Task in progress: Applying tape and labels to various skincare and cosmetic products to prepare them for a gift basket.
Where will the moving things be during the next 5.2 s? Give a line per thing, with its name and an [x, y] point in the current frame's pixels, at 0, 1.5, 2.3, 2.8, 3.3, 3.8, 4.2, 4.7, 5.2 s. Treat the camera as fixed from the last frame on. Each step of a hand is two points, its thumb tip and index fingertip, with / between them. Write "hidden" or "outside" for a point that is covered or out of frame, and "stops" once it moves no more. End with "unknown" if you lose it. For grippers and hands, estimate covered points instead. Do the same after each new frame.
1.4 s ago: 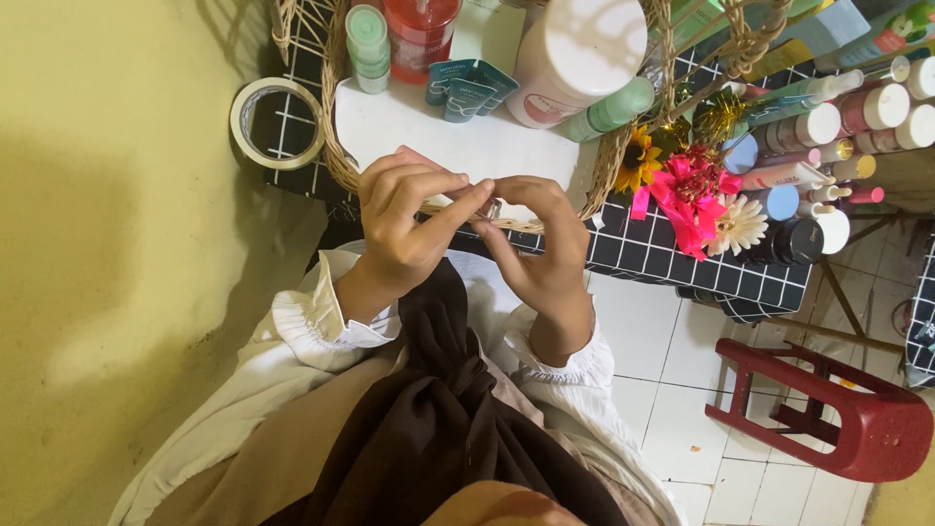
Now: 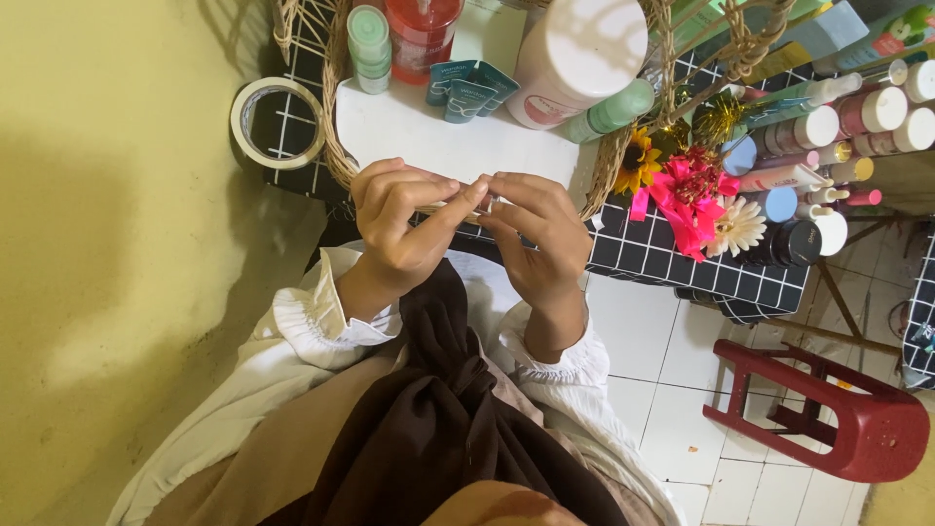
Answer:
right hand: [479, 205]/[487, 210] [475, 205]/[485, 209] [503, 193]/[505, 197] stops

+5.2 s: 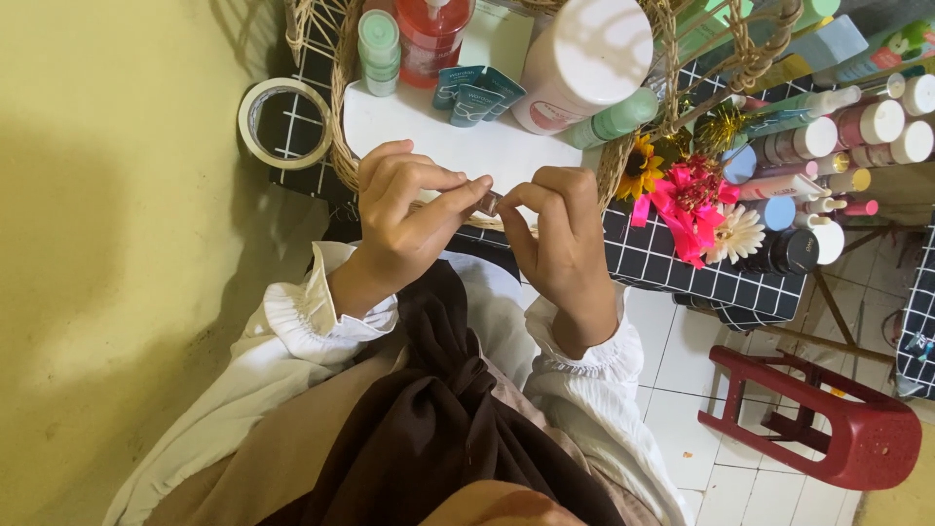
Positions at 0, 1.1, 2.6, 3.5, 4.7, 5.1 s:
pink lip tint tube: [472, 196] [470, 192] [470, 196] [474, 188] [458, 196] [445, 186]
left hand: [487, 181]/[487, 184] [494, 180]/[484, 180] [494, 199]/[489, 177] [497, 199]/[486, 179] [480, 209]/[474, 179] [465, 194]/[455, 168]
right hand: [508, 192]/[508, 196] [511, 191]/[511, 189] [521, 197]/[508, 207] [502, 220]/[486, 232] [649, 200]/[647, 200] [606, 216]/[605, 214]

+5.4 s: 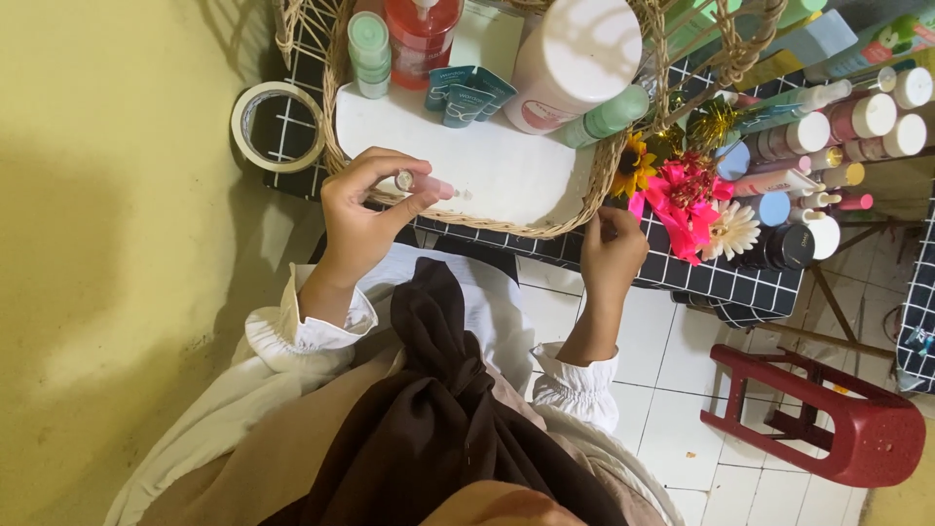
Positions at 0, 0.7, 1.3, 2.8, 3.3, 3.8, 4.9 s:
pink lip tint tube: [425, 184] [436, 160] [417, 145] [400, 90] [401, 85] stops
left hand: [440, 189]/[428, 167] [407, 153]/[408, 158] [400, 148]/[413, 120] [389, 84]/[397, 82] [397, 80]/[401, 65] [395, 76]/[401, 61] [391, 69]/[396, 64]
right hand: [594, 213]/[594, 213] [610, 197]/[613, 202] [588, 191]/[591, 197] [579, 189]/[579, 198] stops

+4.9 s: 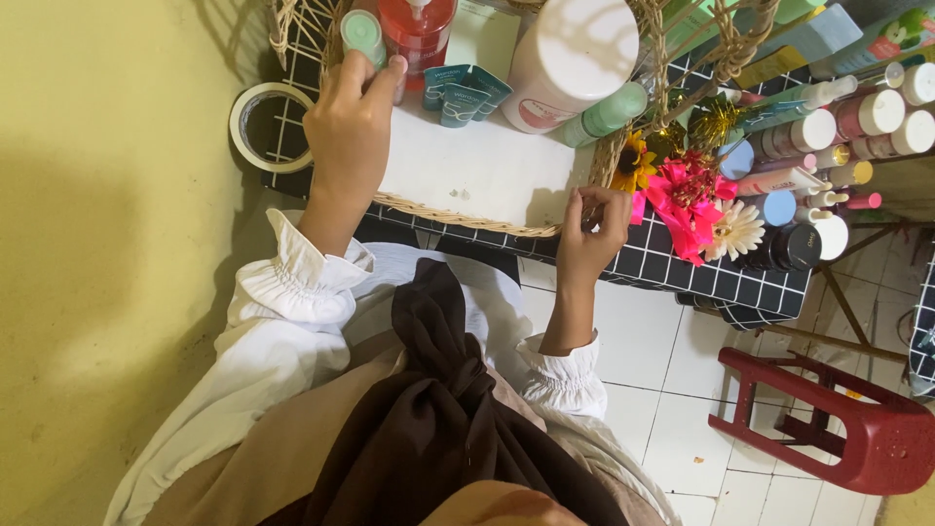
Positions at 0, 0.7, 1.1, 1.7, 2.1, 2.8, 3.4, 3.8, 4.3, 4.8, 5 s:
roll of white tape: [275, 127] [275, 127] [275, 127] [277, 127] [268, 131] [449, 200] [456, 184] [447, 174] [437, 167] stops
left hand: [390, 69]/[395, 64] [388, 80]/[395, 67] [369, 80]/[364, 58] [307, 179]/[297, 159] [290, 166]/[282, 160] [422, 212]/[439, 212] [459, 230]/[465, 210] [468, 228]/[463, 206] [470, 207]/[460, 196] [471, 198]/[459, 189] [472, 198]/[460, 192]
right hand: [579, 192]/[579, 199] [577, 191]/[579, 197] [577, 191]/[579, 196] [581, 189]/[582, 192] [580, 188]/[582, 191] [586, 191]/[585, 191] [493, 218]/[496, 191] [493, 214]/[513, 203] [484, 201]/[485, 203] [484, 198]/[488, 174] [484, 196]/[479, 195]

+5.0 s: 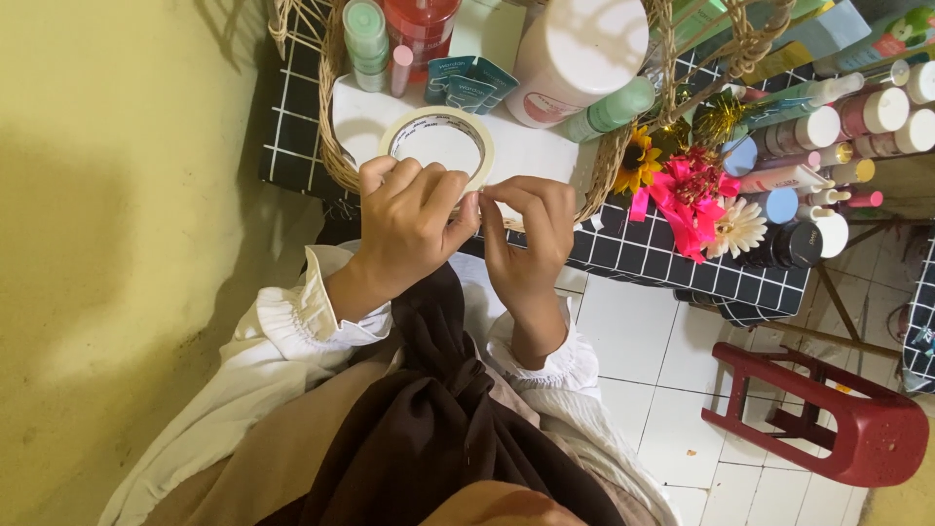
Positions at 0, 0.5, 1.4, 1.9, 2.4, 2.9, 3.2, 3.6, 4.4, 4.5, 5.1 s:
roll of white tape: [437, 153] [437, 173] [450, 187] [282, 131] [255, 147] [270, 140] [271, 141] [275, 137] [277, 130] stops
left hand: [476, 191]/[463, 186] [471, 197]/[456, 203] [455, 187]/[456, 200] [313, 183]/[301, 153] [291, 184]/[286, 166] [299, 179]/[300, 162] [309, 175]/[301, 152] [306, 173]/[295, 153] [289, 157]/[291, 153] [291, 158]/[294, 154] [305, 158]/[309, 154]
right hand: [488, 190]/[484, 188] [485, 195]/[475, 203] [513, 208]/[505, 214] [536, 193]/[537, 197] [526, 185]/[551, 185] [573, 180]/[562, 180] [585, 177]/[578, 182] [727, 162]/[736, 156] [816, 139]/[908, 128] [801, 133]/[902, 118] [828, 125]/[916, 111]

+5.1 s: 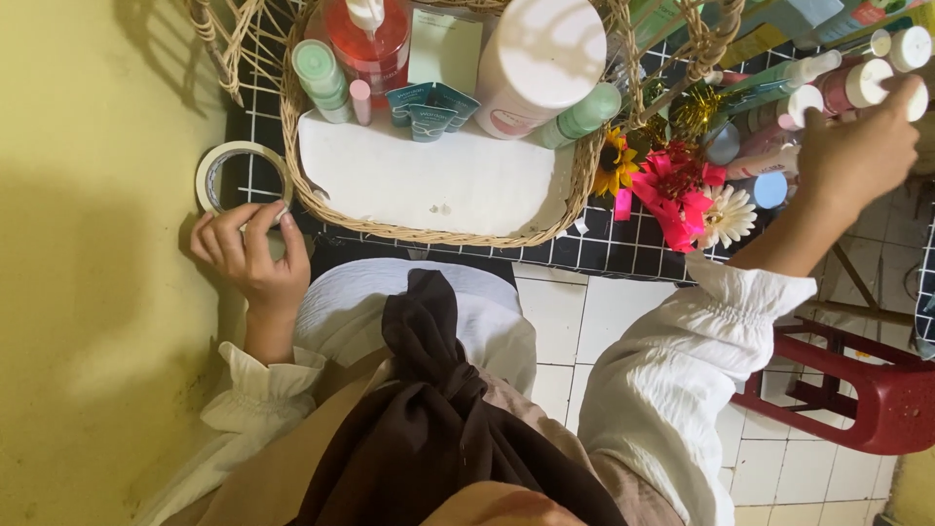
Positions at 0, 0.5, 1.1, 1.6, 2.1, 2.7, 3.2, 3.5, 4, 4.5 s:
green spray bottle: [780, 79] [780, 79] [742, 64] [738, 67] [730, 63] [791, 46] [800, 32] [797, 33] [801, 38] hidden
right hand: [811, 111]/[900, 90] [755, 117]/[834, 69] [742, 119]/[771, 69] [758, 80]/[778, 9] [741, 86]/[748, 2] [758, 74]/[841, 2] [774, 44]/[847, 1] [768, 44]/outside [788, 25]/[857, 0] [727, 26]/outside

